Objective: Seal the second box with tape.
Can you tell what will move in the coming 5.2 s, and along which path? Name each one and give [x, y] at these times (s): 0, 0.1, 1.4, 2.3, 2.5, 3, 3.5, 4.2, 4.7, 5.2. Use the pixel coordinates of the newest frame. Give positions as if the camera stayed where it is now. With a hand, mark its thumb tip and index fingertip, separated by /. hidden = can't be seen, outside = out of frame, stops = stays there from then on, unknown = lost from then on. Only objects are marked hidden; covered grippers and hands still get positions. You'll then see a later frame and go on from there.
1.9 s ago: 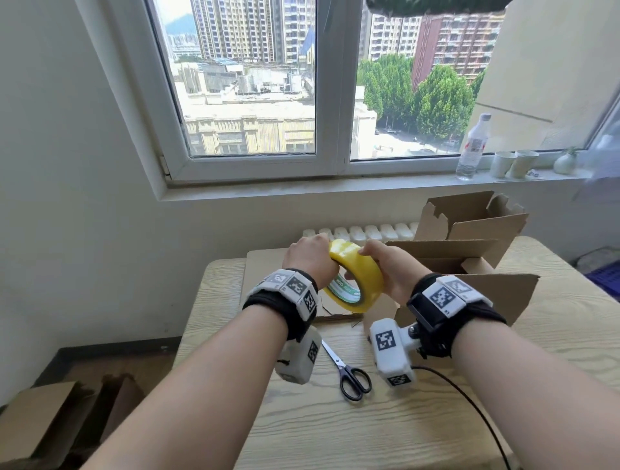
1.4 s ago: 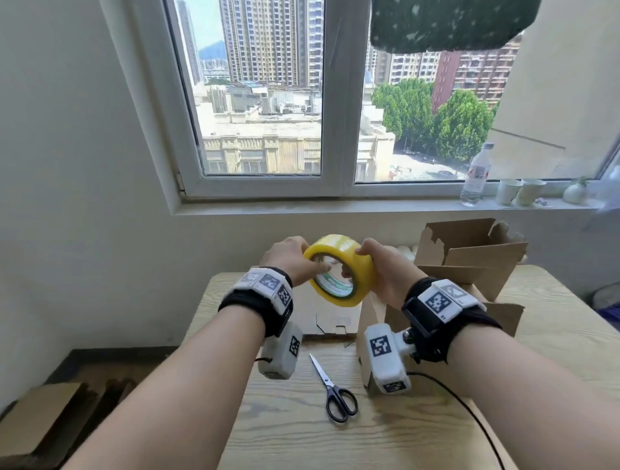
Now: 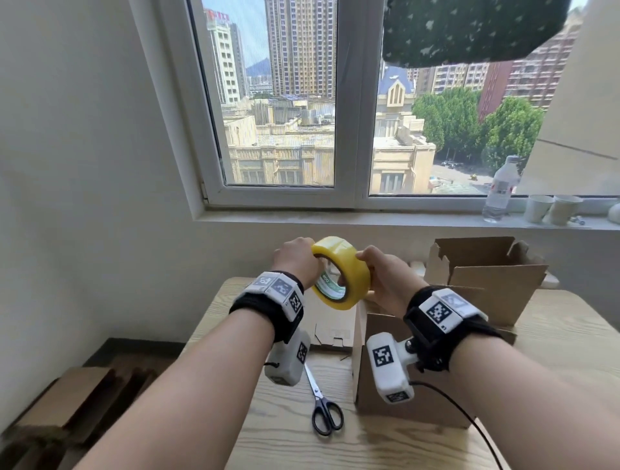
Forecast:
yellow tape roll: [341, 272] [341, 274] [337, 277] [335, 281] [337, 278] [339, 276] [333, 282] [338, 281] [341, 281] [331, 288]
left hand: [315, 253]/[316, 261] [315, 255]/[317, 261] [314, 266]/[313, 276] [306, 274]/[307, 278] [323, 270]/[310, 265] [317, 253]/[320, 254] [304, 264]/[309, 274] [307, 258]/[311, 267] [317, 256]/[320, 259] [316, 278]/[309, 286]
right hand: [355, 258]/[346, 267] [353, 256]/[346, 266] [350, 257]/[346, 261] [350, 268]/[335, 273] [353, 260]/[345, 269] [347, 251]/[341, 268] [344, 262]/[335, 270] [342, 264]/[336, 270] [337, 265]/[335, 269] [330, 258]/[336, 258]

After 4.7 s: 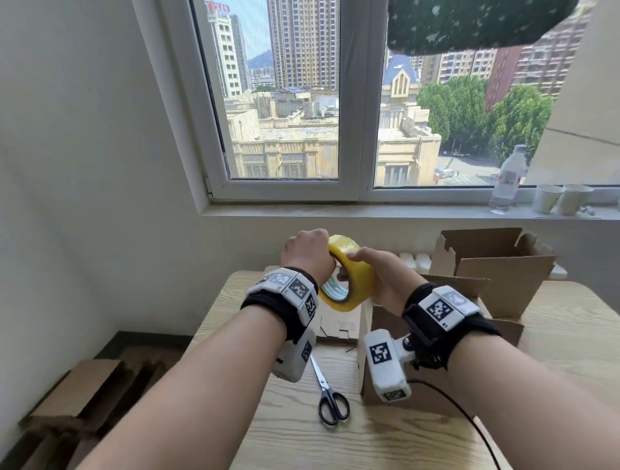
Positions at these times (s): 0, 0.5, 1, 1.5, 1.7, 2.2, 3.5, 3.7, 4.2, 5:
yellow tape roll: [347, 273] [336, 280] [330, 275] [326, 278] [325, 279] [319, 275] [325, 261] [323, 261] [324, 261] [330, 266]
left hand: [322, 249]/[325, 251] [322, 271]/[315, 279] [319, 280]/[315, 284] [314, 277]/[306, 281] [312, 277]/[305, 281] [306, 272]/[300, 277] [306, 254]/[306, 261] [303, 253]/[304, 260] [300, 247]/[301, 255] [311, 256]/[312, 265]
right hand: [343, 257]/[341, 261] [336, 250]/[342, 250] [332, 252]/[340, 246] [329, 260]/[337, 248] [328, 264]/[337, 250] [322, 260]/[330, 239] [335, 245]/[331, 252] [335, 246]/[329, 253] [344, 265]/[333, 260] [338, 245]/[331, 253]

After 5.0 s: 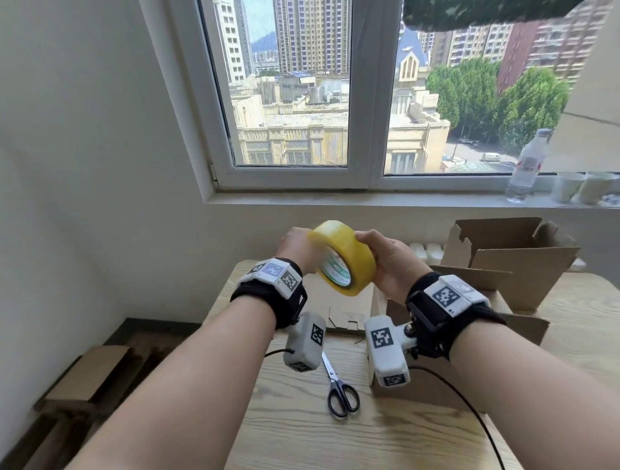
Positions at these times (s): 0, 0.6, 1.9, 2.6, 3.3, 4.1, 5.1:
yellow tape roll: [343, 258] [339, 250] [345, 255] [336, 239] [334, 228] [340, 228] [367, 230]
left hand: [322, 247]/[323, 256] [326, 248]/[319, 244] [331, 230]/[330, 230] [318, 222]/[321, 221] [323, 210]/[328, 210] [335, 214]/[330, 217] [336, 205]/[333, 209]
right hand: [352, 235]/[344, 243] [353, 231]/[346, 239] [339, 243]/[334, 237] [330, 232]/[323, 224] [327, 220]/[328, 220] [335, 223]/[336, 215] [371, 238]/[377, 205]

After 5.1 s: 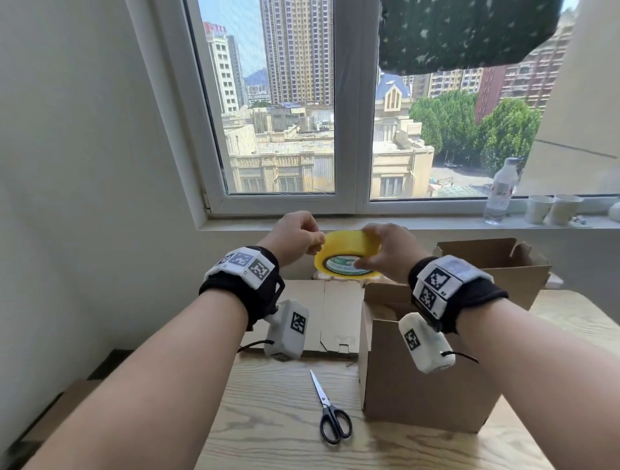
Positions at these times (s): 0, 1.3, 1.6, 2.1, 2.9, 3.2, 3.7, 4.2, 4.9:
yellow tape roll: [350, 255] [376, 272] [394, 278] [414, 295] [409, 300] [403, 301] [402, 300] stops
brown cardboard box: [433, 360] [428, 356] [421, 360] [418, 358] stops
left hand: [320, 233]/[318, 236] [345, 240]/[350, 241] [356, 264]/[362, 262] [375, 298]/[383, 298] [355, 315]/[352, 317] [355, 322]/[354, 324] [366, 328]/[359, 332] [357, 322]/[363, 318] [388, 333]/[384, 314]
right hand: [354, 262]/[358, 231] [439, 328]/[418, 294] [431, 328]/[426, 321] [430, 325]/[430, 292] [430, 299]/[426, 286] [424, 295]/[420, 285] [423, 294]/[416, 281] [423, 293]/[419, 283] [415, 300]/[417, 285]

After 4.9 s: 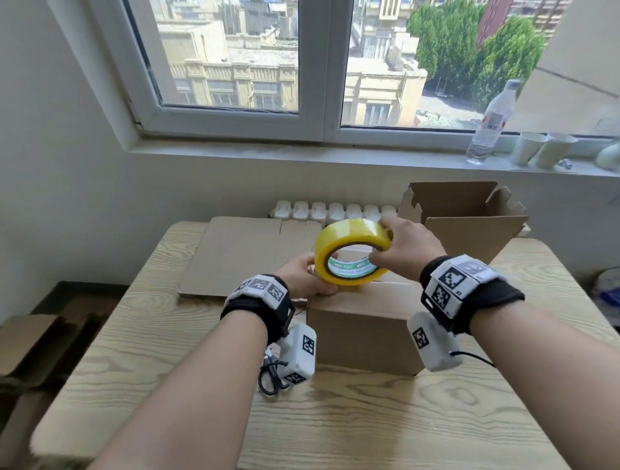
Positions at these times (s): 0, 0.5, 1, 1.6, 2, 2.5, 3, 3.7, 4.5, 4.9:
yellow tape roll: [352, 252] [354, 252] [379, 254] [390, 257] [385, 257] [392, 257] [385, 251] [438, 257] [432, 262] [425, 258]
brown cardboard box: [366, 312] [364, 315] [374, 310] [378, 311] [377, 310] [381, 310] stops
left hand: [336, 290]/[335, 267] [348, 293]/[340, 270] [338, 293]/[337, 252] [348, 280]/[340, 251] [343, 273]/[339, 251] [356, 266]/[357, 269] [357, 269]/[359, 275] [363, 274]/[358, 274] [397, 280]/[376, 282] [386, 275]/[379, 281]
right hand: [370, 256]/[375, 237] [379, 252]/[373, 236] [405, 245]/[395, 235] [400, 233]/[388, 229] [390, 232]/[375, 230] [399, 236]/[391, 222] [409, 250]/[399, 231] [449, 236]/[437, 227] [437, 240]/[423, 225] [449, 257]/[443, 241]

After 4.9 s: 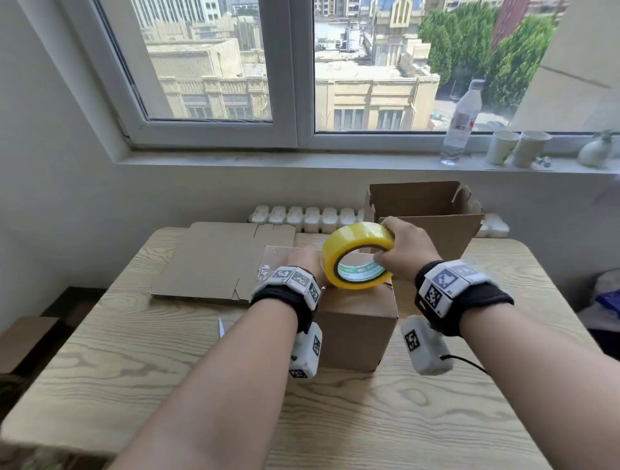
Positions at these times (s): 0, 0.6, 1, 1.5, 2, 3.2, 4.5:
yellow tape roll: [357, 256] [357, 257] [361, 259] [387, 258] [433, 278] [422, 295] [387, 207]
brown cardboard box: [334, 308] [333, 309] [332, 310] [330, 310] [326, 308] [324, 309] [369, 292]
left hand: [330, 273]/[323, 280] [336, 283]/[323, 281] [336, 280]/[316, 280] [344, 280]/[317, 282] [344, 281]/[318, 281] [392, 281]/[373, 247] [366, 283]/[347, 219]
right hand: [379, 254]/[375, 239] [385, 254]/[378, 241] [389, 256]/[382, 242] [410, 248]/[408, 237] [464, 272]/[455, 260] [453, 298]/[447, 290] [422, 195]/[421, 175]

